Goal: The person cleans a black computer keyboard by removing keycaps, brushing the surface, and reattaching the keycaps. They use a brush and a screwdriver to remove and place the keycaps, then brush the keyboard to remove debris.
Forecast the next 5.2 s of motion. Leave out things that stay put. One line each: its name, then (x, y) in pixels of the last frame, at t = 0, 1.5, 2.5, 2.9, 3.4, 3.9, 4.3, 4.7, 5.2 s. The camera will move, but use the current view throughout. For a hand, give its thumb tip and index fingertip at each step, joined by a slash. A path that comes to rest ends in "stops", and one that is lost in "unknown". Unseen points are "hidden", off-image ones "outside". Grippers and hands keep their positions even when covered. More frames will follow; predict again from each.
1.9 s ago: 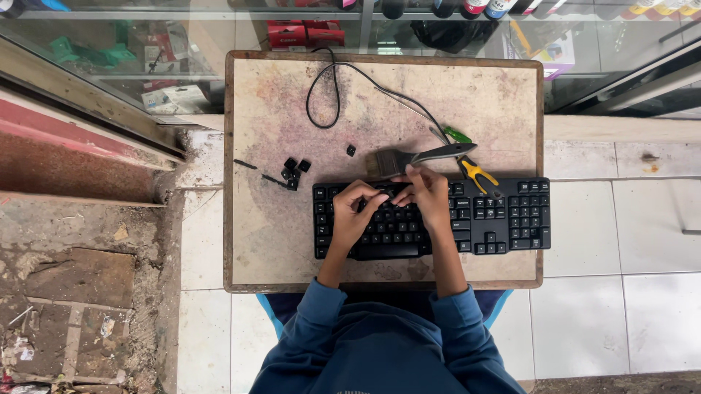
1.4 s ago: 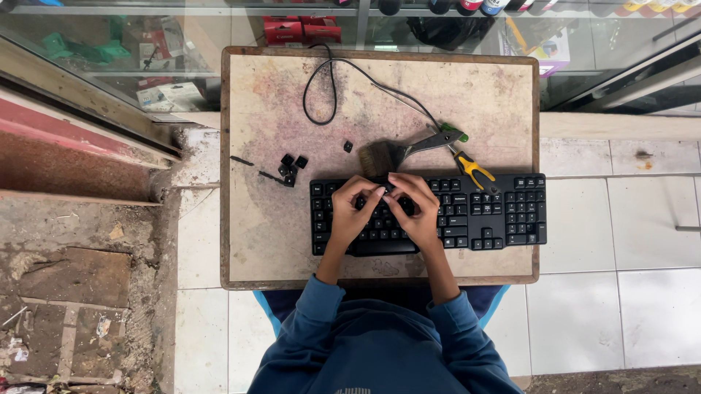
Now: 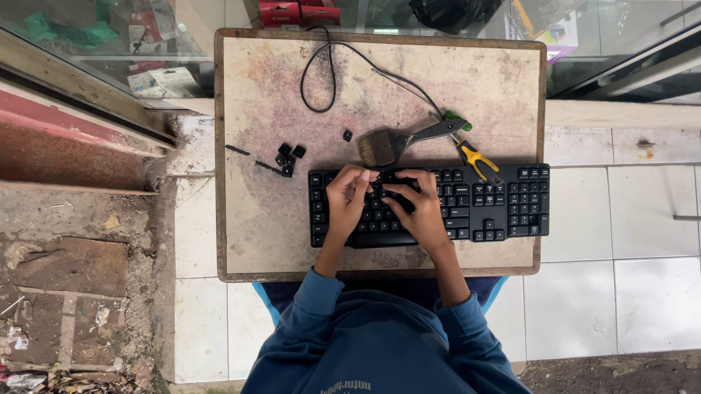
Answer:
black-handled paintbrush: (407, 139) (407, 139) (407, 139) (407, 139) (407, 139) (400, 120) (429, 162) stops
black keycap: (347, 135) (347, 135) (347, 135) (347, 135) (344, 146) (357, 155) (371, 163) stops
left hand: (365, 171)/(376, 175) (382, 189)/(374, 171) (326, 200)/(329, 198) (348, 146)/(335, 125) (342, 145)/(342, 134) (360, 160)/(359, 143) (375, 170)/(369, 153) (374, 171)/(368, 158) (377, 174)/(372, 161)
right hand: (388, 196)/(386, 187) (387, 198)/(393, 173) (428, 178)/(427, 178) (431, 178)/(428, 180) (438, 178)/(437, 179) (379, 145)/(398, 145) (409, 170)/(424, 150) (407, 173)/(407, 164) (408, 170)/(407, 163)

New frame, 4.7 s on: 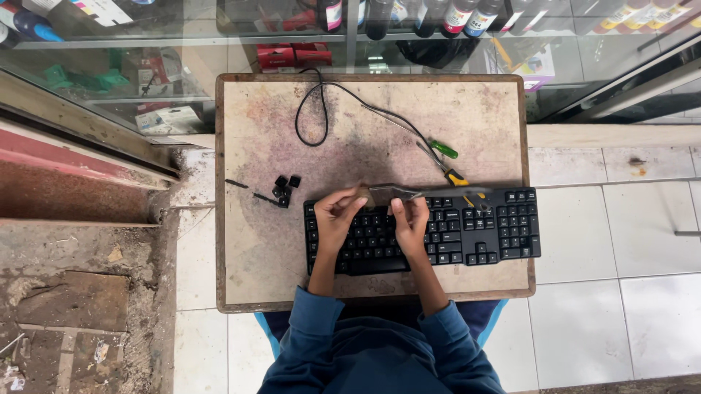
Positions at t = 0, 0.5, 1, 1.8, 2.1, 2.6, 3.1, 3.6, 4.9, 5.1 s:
black-handled paintbrush: (416, 194) (417, 193) (417, 166) (399, 170) stops
black keycap: (363, 193) (364, 193) (363, 192) (374, 200) (377, 201) (414, 235) (413, 237) (414, 239) hidden hidden
left hand: (365, 199)/(358, 187) (367, 201)/(362, 190) (364, 194)/(359, 179) (375, 206)/(371, 179) (374, 206)/(369, 177) (375, 201)/(369, 179) (376, 201)/(369, 180) (377, 203)/(372, 183) (261, 217)/(253, 212) (276, 214)/(260, 206)
right hand: (397, 199)/(397, 191) (398, 197)/(396, 190) (393, 175)/(391, 181) (379, 203)/(375, 194) (381, 204)/(377, 196) (418, 237)/(412, 226) (416, 240)/(412, 233) (416, 237)/(415, 230) (418, 239)/(419, 240) (419, 237)/(419, 239)

